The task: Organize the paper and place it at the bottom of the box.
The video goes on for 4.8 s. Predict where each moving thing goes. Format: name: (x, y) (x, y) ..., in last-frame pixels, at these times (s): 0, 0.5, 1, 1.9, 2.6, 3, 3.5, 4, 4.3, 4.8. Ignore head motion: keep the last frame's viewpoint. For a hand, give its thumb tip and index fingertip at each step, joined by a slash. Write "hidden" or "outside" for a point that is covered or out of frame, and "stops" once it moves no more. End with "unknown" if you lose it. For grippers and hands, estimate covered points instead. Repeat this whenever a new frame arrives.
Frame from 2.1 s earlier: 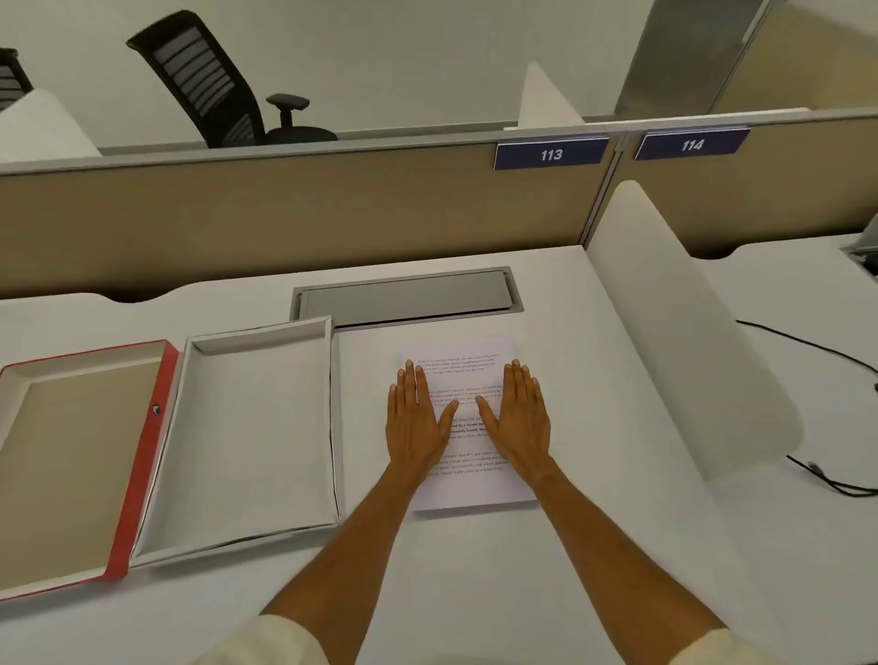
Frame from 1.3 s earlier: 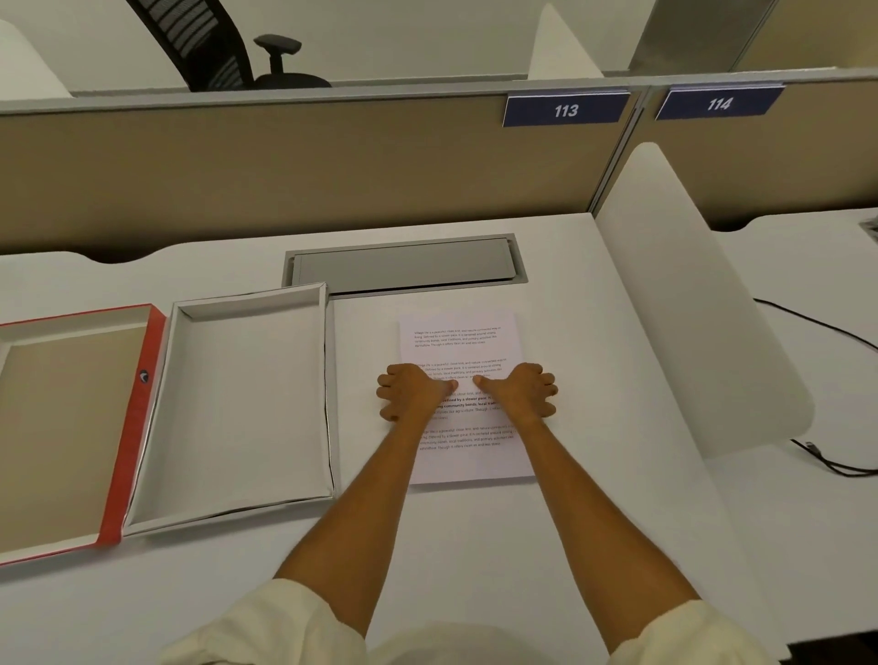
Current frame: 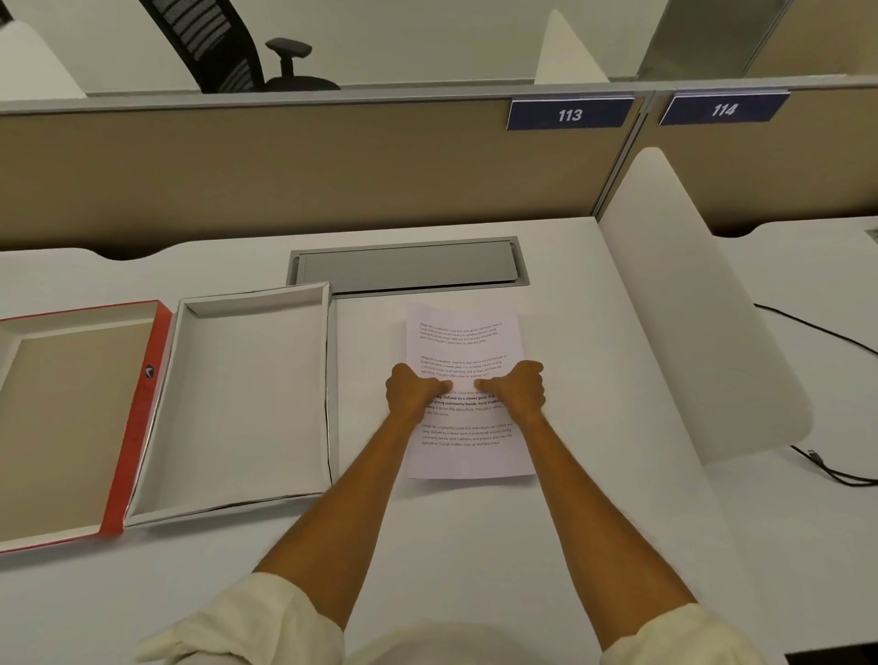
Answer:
stack of printed white paper: (465, 389) (480, 339) (482, 349) (477, 342) (436, 354) (368, 365) (272, 379) (232, 386) stops
left hand: (451, 384)/(424, 377) (459, 337)/(419, 318) (457, 350)/(421, 335) (452, 346)/(419, 323) (412, 341)/(381, 324) (347, 353)/(317, 339) (256, 369)/(233, 355) (211, 378)/(195, 364) (209, 382)/(196, 370) (209, 386)/(197, 376)
right hand: (473, 382)/(520, 372) (497, 331)/(547, 323) (497, 350)/(547, 338) (494, 342)/(542, 330) (450, 337)/(498, 323) (382, 350)/(431, 333) (290, 361)/(340, 341) (252, 375)/(293, 350) (259, 386)/(278, 363) (271, 378)/(272, 371)

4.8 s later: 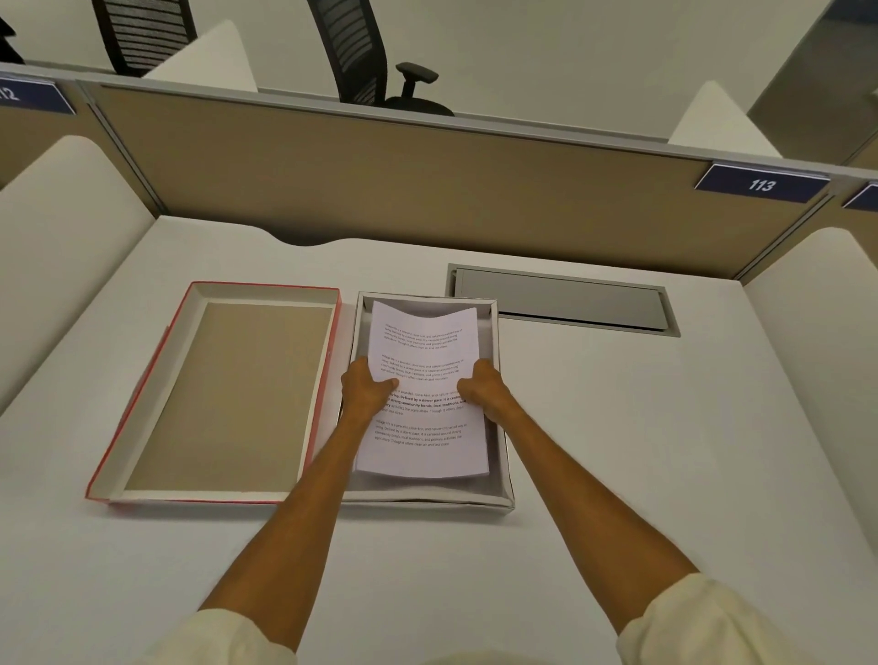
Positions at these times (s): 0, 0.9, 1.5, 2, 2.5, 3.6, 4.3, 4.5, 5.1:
left hand: (398, 380)/(382, 368) (396, 387)/(378, 371) (398, 392)/(373, 377) (399, 394)/(372, 371) (413, 386)/(382, 359) (425, 446)/(417, 437) (426, 450)/(417, 441) (426, 448)/(419, 440) (353, 406)/(349, 395)
right hand: (458, 383)/(459, 378) (465, 393)/(469, 382) (462, 400)/(478, 379) (462, 401)/(476, 380) (463, 385)/(479, 359) (436, 325)/(432, 314) (433, 325)/(424, 318) (434, 327)/(425, 317) (400, 336)/(401, 304)

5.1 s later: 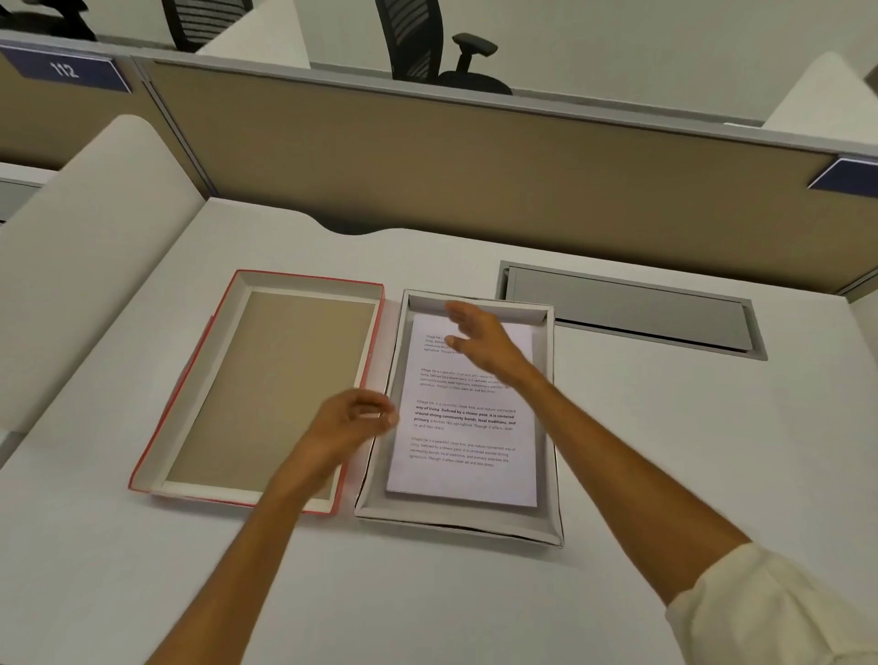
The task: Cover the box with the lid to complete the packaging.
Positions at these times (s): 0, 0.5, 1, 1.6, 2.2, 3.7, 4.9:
red cardboard box lid: (277, 385) (281, 387) (277, 389) (253, 373) (269, 377) (460, 397) (471, 407)
left hand: (394, 422)/(390, 408) (222, 390)/(203, 354) (168, 416)/(172, 396) (136, 379)/(152, 346) (206, 350)/(198, 338) (377, 387)/(370, 365) (395, 399)/(375, 375)
right hand: (447, 344)/(450, 308) (351, 413)/(373, 371) (342, 435)/(346, 404) (265, 357)/(283, 347) (215, 314)/(222, 310) (572, 375)/(557, 367) (557, 404)/(563, 395)

